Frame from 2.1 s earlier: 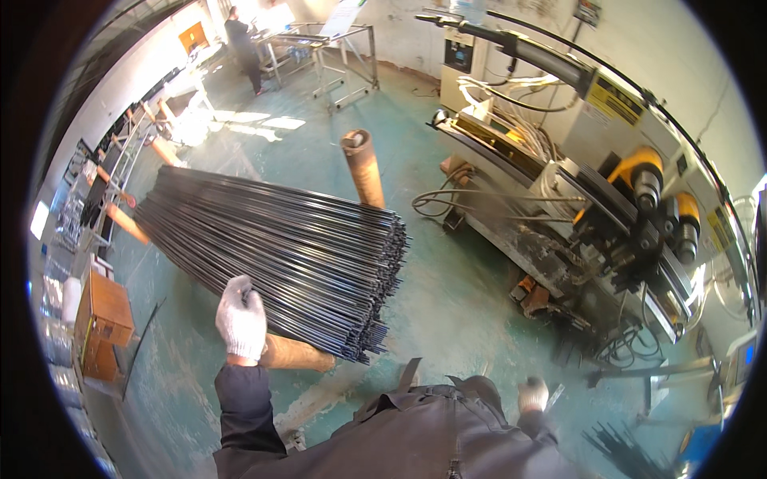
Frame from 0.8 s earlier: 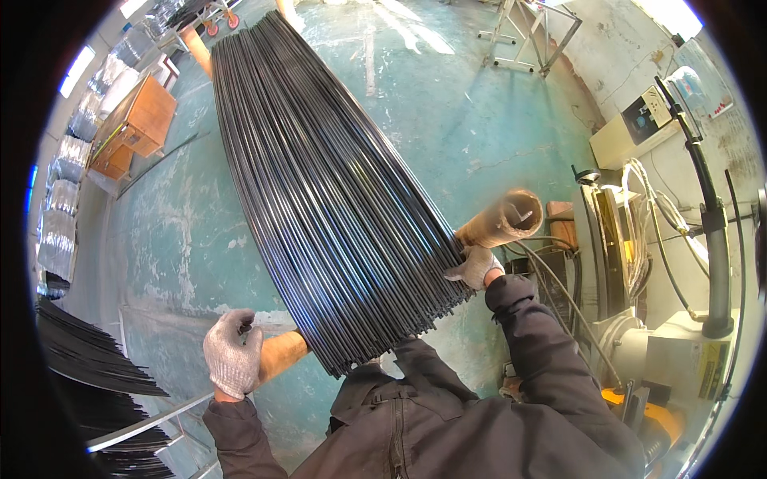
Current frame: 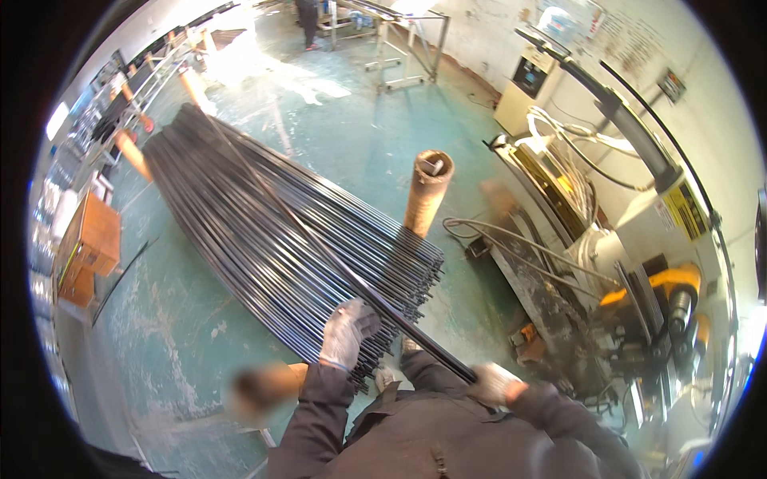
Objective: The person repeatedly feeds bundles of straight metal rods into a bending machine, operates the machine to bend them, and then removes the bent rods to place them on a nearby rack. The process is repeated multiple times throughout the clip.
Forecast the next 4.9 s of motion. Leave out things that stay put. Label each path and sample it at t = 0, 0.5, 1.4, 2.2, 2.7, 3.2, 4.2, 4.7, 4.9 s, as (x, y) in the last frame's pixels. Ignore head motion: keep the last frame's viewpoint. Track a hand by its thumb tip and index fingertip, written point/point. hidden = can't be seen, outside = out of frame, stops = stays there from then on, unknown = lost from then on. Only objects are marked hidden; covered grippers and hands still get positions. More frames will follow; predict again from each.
bundle of black metal rods: (309, 236) (427, 316) (649, 362) (651, 345) (643, 352) (619, 354) (680, 348) (678, 358) (668, 377)
left hand: (354, 302)/(366, 303) (448, 319)/(451, 322) (629, 201)/(623, 196) (608, 214)/(609, 222) (597, 200)/(600, 209) (577, 181)/(580, 188) (504, 101)/(511, 106) (499, 90)/(499, 94) (490, 87)/(492, 93)
right hand: (461, 391)/(470, 385) (539, 456)/(543, 453) (648, 415)/(646, 410) (657, 359)/(654, 353) (643, 353)/(639, 357) (630, 385)/(621, 381) (525, 413)/(520, 414) (534, 402)/(525, 407) (543, 383)/(533, 387)

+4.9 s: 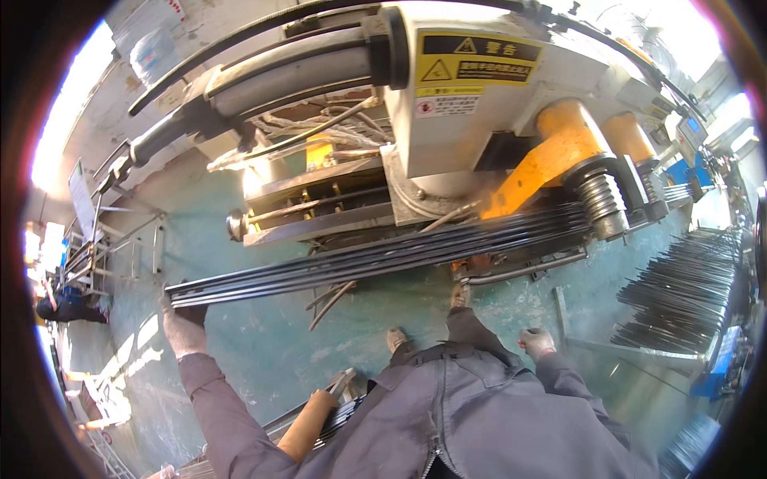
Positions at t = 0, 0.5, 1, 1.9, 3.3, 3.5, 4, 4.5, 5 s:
bundle of black metal rods: (629, 212) (601, 238) (586, 229) (604, 213) (637, 221) (636, 220) (636, 220) (634, 220) (627, 222)
left hand: (162, 298)/(169, 283) (295, 310)/(305, 294) (342, 283)/(348, 270) (294, 244)/(289, 226) (682, 53)/(664, 21) (677, 52)/(661, 20) (679, 55)/(666, 23) (680, 57)/(666, 23) (694, 103)/(675, 61)
right hand: (522, 332)/(520, 340) (540, 291)/(539, 291) (539, 286)/(535, 293) (615, 207)/(603, 202) (617, 186)/(609, 178) (616, 186)/(608, 179) (614, 186)/(608, 178) (612, 186)/(606, 179) (599, 190)/(593, 184)

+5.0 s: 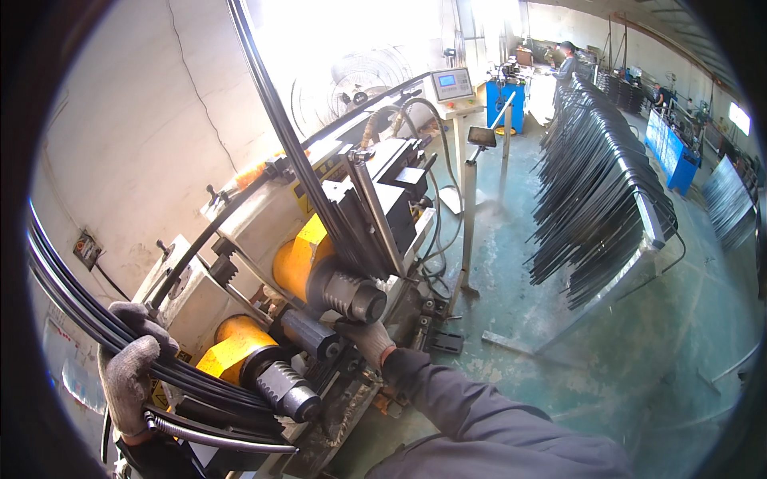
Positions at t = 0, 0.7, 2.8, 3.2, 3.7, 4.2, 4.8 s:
bundle of black metal rods: (330, 369) (347, 360) (670, 219) (634, 184) hidden hidden hidden
left hand: (146, 345)/(138, 306) (152, 358)/(136, 321) (515, 439)/(512, 429) (545, 381)/(540, 377) (535, 456)/(524, 457) unknown
right hand: (336, 327)/(335, 321) (334, 335)/(335, 322) (669, 231)/(670, 222) (640, 184)/(635, 169) (628, 193)/(626, 184) (533, 403)/(529, 396) outside

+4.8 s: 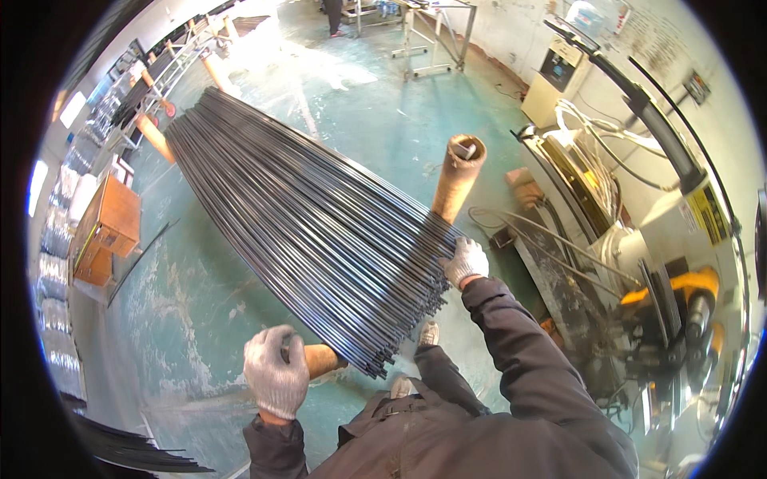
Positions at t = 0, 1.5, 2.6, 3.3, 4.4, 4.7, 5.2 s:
bundle of black metal rods: hidden (334, 221) (621, 344) (675, 355) (666, 351) (666, 352) (660, 353)
left hand: (294, 340)/(289, 335) (384, 301)/(386, 302) (645, 282)/(642, 279) (618, 178)/(617, 187) (633, 203)/(632, 211) (623, 190)/(625, 199) (615, 185)/(616, 194)
right hand: (441, 263)/(460, 243) (476, 375)/(491, 370) (612, 436)/(619, 427) (677, 385)/(676, 379) (666, 360)/(665, 354) (665, 362)/(665, 358) (660, 365)/(658, 360)

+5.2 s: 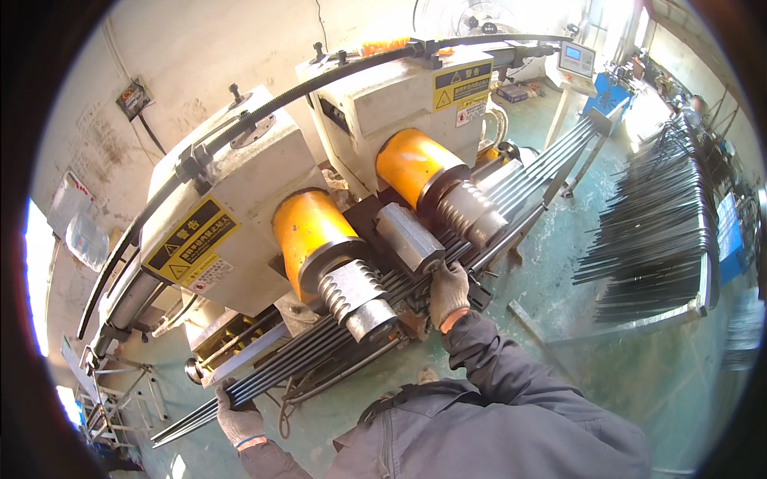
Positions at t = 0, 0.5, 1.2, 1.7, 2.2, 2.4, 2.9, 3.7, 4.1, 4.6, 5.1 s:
bundle of black metal rods: (419, 275) (434, 255) (432, 258) (399, 274) (397, 282) (436, 255) (502, 233) (459, 263) (423, 271) (421, 268) (411, 275)
left hand: (214, 390)/(222, 382) (232, 388)/(236, 378) (159, 441)/(157, 435) (163, 442)/(157, 435) (160, 440)/(158, 432) (159, 439)/(159, 431) (170, 458)/(175, 446) (284, 401)/(279, 392) (257, 399)/(257, 385) (167, 403)/(167, 388) (119, 355)/(128, 338)
right hand: (438, 260)/(429, 266) (475, 272)/(477, 256) (469, 355)/(470, 358) (458, 360)/(461, 364) (458, 374)/(462, 379) (462, 383)/(470, 393) (440, 369)/(448, 371) (459, 333)/(462, 334) (453, 278)/(451, 272) (445, 240)/(431, 240) (425, 234)/(419, 232)

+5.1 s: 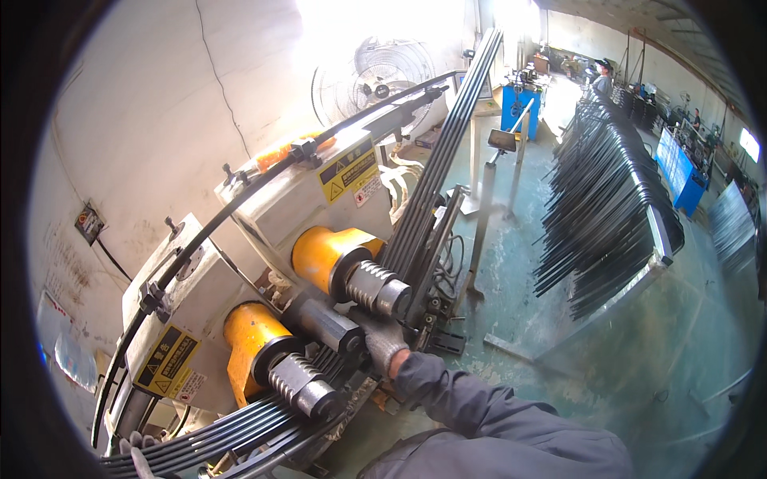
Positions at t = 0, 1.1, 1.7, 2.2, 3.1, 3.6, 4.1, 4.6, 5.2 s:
bundle of black metal rods: (344, 353) (345, 358) (350, 358) (349, 362) (350, 349) (351, 348) (361, 348) (582, 358) (674, 219)
left hand: (132, 451)/(136, 439) (142, 292)/(131, 270) (142, 294)/(132, 272) (140, 285)/(131, 271) (122, 314)/(114, 293) (120, 315)/(111, 296) (107, 343)/(110, 329) outside (548, 403)/(547, 395)
right hand: (353, 313)/(351, 313) (349, 312)/(346, 308) (347, 314)/(344, 310) (350, 315)/(346, 306) (358, 324)/(354, 321) (358, 328)/(352, 324) (362, 342)/(355, 329) (583, 330)/(583, 329) (668, 222)/(670, 207)

